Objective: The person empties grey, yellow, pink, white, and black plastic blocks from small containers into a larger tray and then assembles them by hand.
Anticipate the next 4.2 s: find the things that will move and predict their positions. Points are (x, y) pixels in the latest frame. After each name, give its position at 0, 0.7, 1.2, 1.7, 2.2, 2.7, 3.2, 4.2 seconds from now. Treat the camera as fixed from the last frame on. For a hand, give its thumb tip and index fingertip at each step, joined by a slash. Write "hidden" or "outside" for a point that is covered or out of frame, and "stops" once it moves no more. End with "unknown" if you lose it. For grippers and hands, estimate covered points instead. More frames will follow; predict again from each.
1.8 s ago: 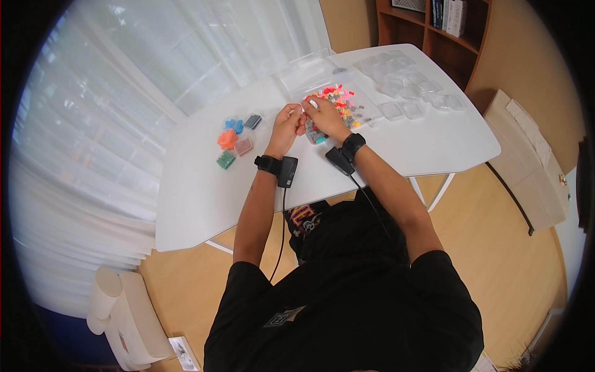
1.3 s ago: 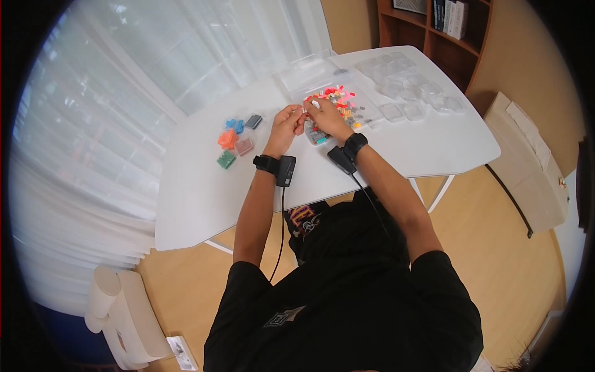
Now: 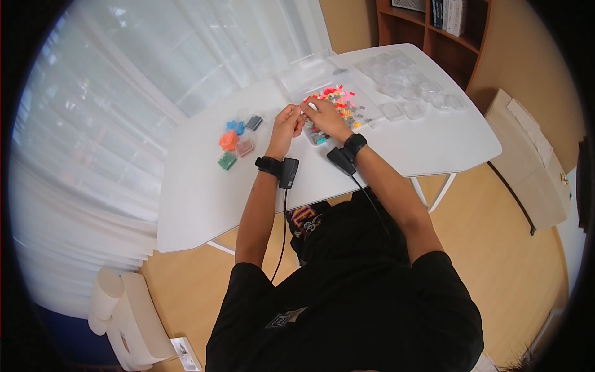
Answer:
white plastic block strip: (312, 106) (315, 103) (313, 107) (322, 98) (312, 109) (293, 105) (293, 109) (294, 115)
left hand: (297, 107)/(303, 115) (296, 106)/(301, 115) (295, 105)/(299, 116) (301, 110)/(305, 114) (306, 112)/(308, 104) (283, 102)/(288, 103) (298, 107)/(304, 108) (305, 112)/(306, 110)

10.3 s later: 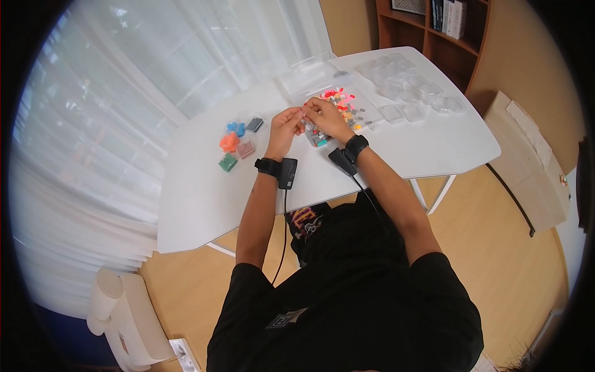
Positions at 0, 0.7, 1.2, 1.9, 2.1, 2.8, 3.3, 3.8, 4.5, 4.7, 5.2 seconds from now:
left hand: (300, 112)/(305, 111) (306, 116)/(306, 104) (313, 121)/(312, 108) (296, 112)/(291, 107) (296, 111)/(291, 106) (299, 110)/(300, 104) (303, 114)/(304, 107) (299, 110)/(304, 113) (301, 111)/(306, 115) (300, 111)/(305, 115) (298, 111)/(300, 116)
right hand: (303, 109)/(307, 113) (317, 93)/(319, 99) (309, 94)/(300, 108) (303, 110)/(301, 108) (302, 111)/(299, 109) (305, 107)/(304, 96) (304, 108)/(304, 102) (307, 107)/(304, 103) (306, 112)/(303, 108) stops

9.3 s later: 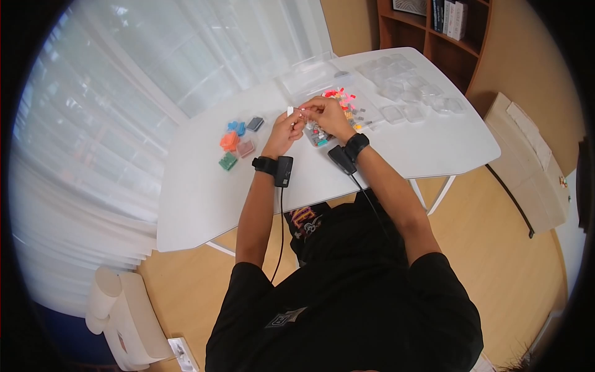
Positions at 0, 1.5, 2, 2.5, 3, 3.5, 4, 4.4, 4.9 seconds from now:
white plastic block strip: (290, 111) (290, 112) (290, 112) (296, 122) (296, 121) hidden hidden hidden hidden

